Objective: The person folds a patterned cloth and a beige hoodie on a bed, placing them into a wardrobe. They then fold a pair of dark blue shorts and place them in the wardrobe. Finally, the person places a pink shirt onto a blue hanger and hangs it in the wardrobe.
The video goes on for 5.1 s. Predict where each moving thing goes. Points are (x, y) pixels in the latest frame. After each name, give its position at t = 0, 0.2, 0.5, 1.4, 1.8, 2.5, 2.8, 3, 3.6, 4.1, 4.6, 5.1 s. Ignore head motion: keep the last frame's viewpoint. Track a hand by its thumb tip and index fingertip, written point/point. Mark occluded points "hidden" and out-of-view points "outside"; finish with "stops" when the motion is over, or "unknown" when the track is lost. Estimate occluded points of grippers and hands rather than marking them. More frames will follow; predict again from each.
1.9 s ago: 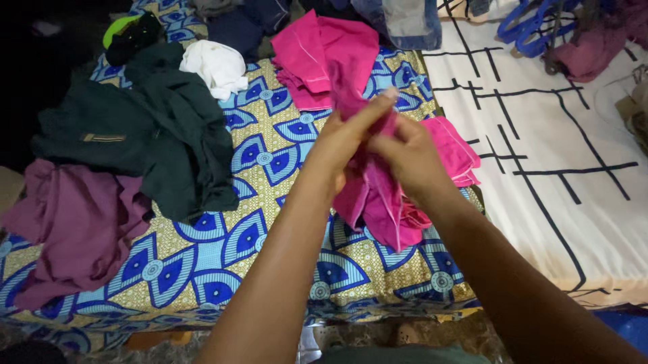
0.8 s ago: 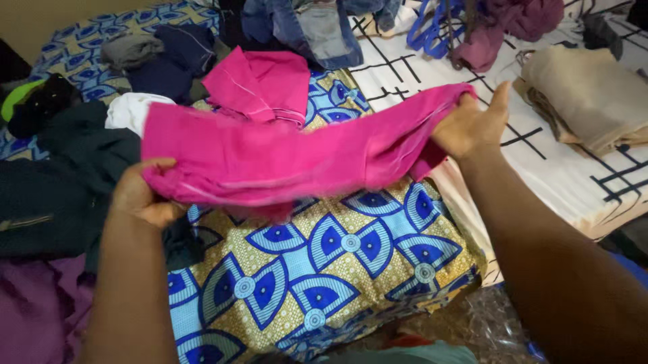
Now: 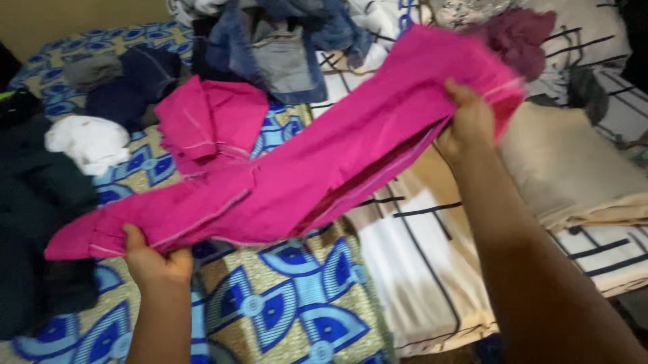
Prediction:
pink trousers: (319, 162) (366, 153) (372, 199) (370, 179) (378, 200) stops
blue plastic hanger: (410, 15) (410, 15) (410, 15) (410, 15) (410, 15) (410, 15) (410, 15) (410, 15) outside outside (195, 161) (27, 298)
left hand: (126, 226)/(142, 201) (185, 238)/(203, 211) (212, 239)/(219, 233) (194, 255)/(206, 252) (168, 246)/(169, 230) (269, 185)/(260, 168) (343, 144)/(341, 131) (345, 142)/(343, 134) (329, 154)/(329, 149) (275, 142)/(264, 122) (186, 184)/(111, 170) (148, 251)/(167, 258)
right hand: (451, 83)/(444, 74) (501, 118)/(498, 107) (487, 187)/(477, 193) (312, 227)/(311, 210) (351, 220)/(326, 225) (355, 196)/(350, 215) (389, 136)/(383, 141) (393, 103)/(392, 99) (374, 45)/(376, 27) (337, 84)/(332, 71) (322, 137)/(289, 131) (191, 205)/(180, 195)

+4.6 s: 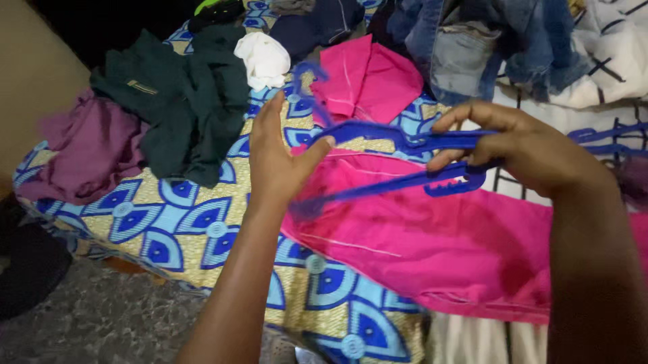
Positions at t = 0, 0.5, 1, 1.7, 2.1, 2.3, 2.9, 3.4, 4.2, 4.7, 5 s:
pink trousers: (471, 248) (471, 248) (462, 241) (505, 259) (483, 252) (487, 253) (521, 264) (383, 224) (396, 213) (440, 226) (454, 229)
blue plastic hanger: (380, 152) (280, 181) (301, 197) (320, 197) (311, 196) (326, 189) (343, 179) (247, 184) (280, 182) (303, 193) (313, 191)
left hand: (325, 141)/(278, 99) (263, 173)/(273, 187) (282, 190)/(290, 190) (303, 187)/(306, 190) (292, 186)/(300, 188) (307, 186)/(312, 191) (343, 190)/(342, 183) (227, 176)/(230, 166) (279, 196)/(278, 187) (304, 203)/(300, 198) (316, 200)/(312, 191)
right hand: (480, 165)/(446, 140) (315, 157)/(311, 144) (284, 201)/(312, 178) (333, 201)/(333, 201) (296, 201)/(333, 199) (314, 197)/(334, 208) (351, 209)/(358, 209) (208, 169)/(215, 170) (379, 158)/(374, 169) (492, 225)/(492, 223) (510, 238)/(531, 232)

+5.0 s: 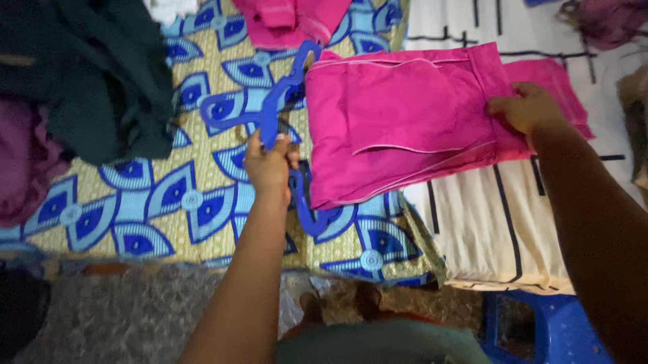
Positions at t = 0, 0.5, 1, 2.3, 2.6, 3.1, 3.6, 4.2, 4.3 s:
pink trousers: (425, 121) (431, 120) (459, 116) stops
pink shirt: (292, 20) (292, 20) (292, 20) outside (140, 17) (147, 113) outside outside outside
blue plastic hanger: (278, 126) (281, 134) (277, 141) (296, 105) stops
left hand: (285, 135)/(278, 127) (291, 153)/(284, 140) (287, 157)/(279, 146) (242, 131)/(250, 147) (113, 77)/(176, 84) (196, 102)/(196, 72) outside outside outside
right hand: (489, 109)/(506, 97) (333, 200)/(324, 186) (313, 132)/(311, 120) outside outside (287, 67)/(305, 54) outside/(353, 301) outside outside

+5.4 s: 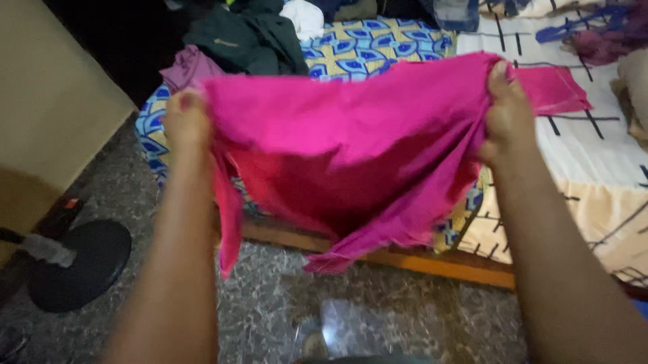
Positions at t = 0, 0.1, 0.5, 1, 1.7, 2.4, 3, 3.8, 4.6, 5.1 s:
pink shirt: (349, 157) (357, 176) (341, 230) (338, 235) (327, 236) (272, 185) (282, 209) (263, 166) (224, 16) (293, 92)
left hand: (186, 90)/(183, 85) (241, 115)/(213, 114) (326, 149)/(337, 156) (342, 136)/(356, 154) (333, 153)/(319, 130) (279, 175)/(270, 173) (298, 150)/(274, 122) (332, 79)/(304, 45) (224, 53)/(253, 14) (298, 19)/(309, 29)
right hand: (504, 65)/(479, 65) (472, 70)/(449, 75) (349, 168)/(330, 176) (350, 170)/(339, 182) (269, 165)/(254, 140) (351, 104)/(345, 102) (394, 213)/(382, 207) (242, 216)/(269, 134) (324, 30)/outside (316, 45)/(309, 36)

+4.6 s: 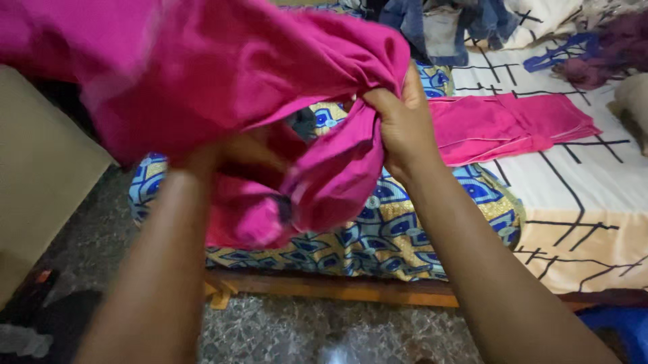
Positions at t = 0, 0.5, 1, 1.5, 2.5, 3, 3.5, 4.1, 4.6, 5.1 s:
pink shirt: (253, 91) (310, 150) (322, 152) (313, 159) (369, 168) (371, 174) (385, 157) (397, 154) (406, 147) (413, 127)
blue plastic hanger: (379, 135) (379, 135) (379, 135) (382, 130) (382, 139) (375, 153) (372, 149) (347, 146) (361, 123) (342, 109)
left hand: (261, 134)/(279, 83) (310, 76)/(319, 83) (351, 115)/(369, 128) (357, 123)/(354, 132) (399, 139)/(401, 153) (390, 138)/(387, 143) (386, 125)/(383, 133) (384, 129)/(380, 133) (369, 118)/(366, 110) (349, 106)/(348, 104)
right hand: (367, 97)/(379, 56) (337, 103)/(323, 92) (365, 132)/(368, 112) (375, 149)/(379, 137) (423, 162)/(418, 168) (428, 207)/(432, 218) (455, 115)/(469, 103) (341, 79)/(344, 81) (441, 78)/(443, 83) (484, 92)/(493, 88)

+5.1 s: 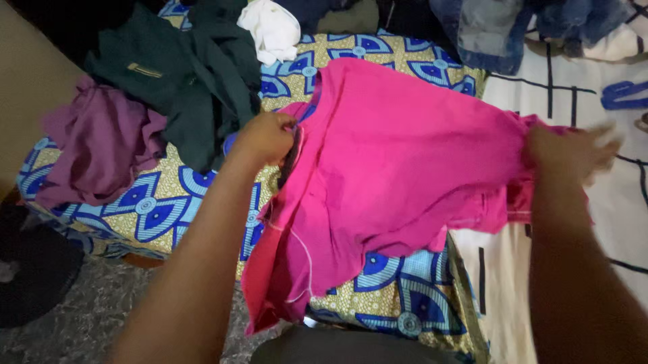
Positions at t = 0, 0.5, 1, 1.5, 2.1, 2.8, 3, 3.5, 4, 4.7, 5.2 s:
pink trousers: (516, 207) (516, 207) (516, 207) (545, 317) hidden hidden hidden hidden hidden hidden hidden
pink shirt: (390, 172) (411, 171) (425, 185) outside outside outside outside outside outside outside outside
blue plastic hanger: (299, 121) (320, 140) (394, 105) (339, 157) hidden outside outside hidden hidden hidden outside
left hand: (290, 134)/(297, 125) (339, 100)/(340, 69) (320, 125)/(318, 141) outside/(299, 211) unknown
right hand: (519, 136)/(536, 131) (288, 163)/(305, 115) (363, 128)/(381, 105) (317, 196)/(358, 161) unknown

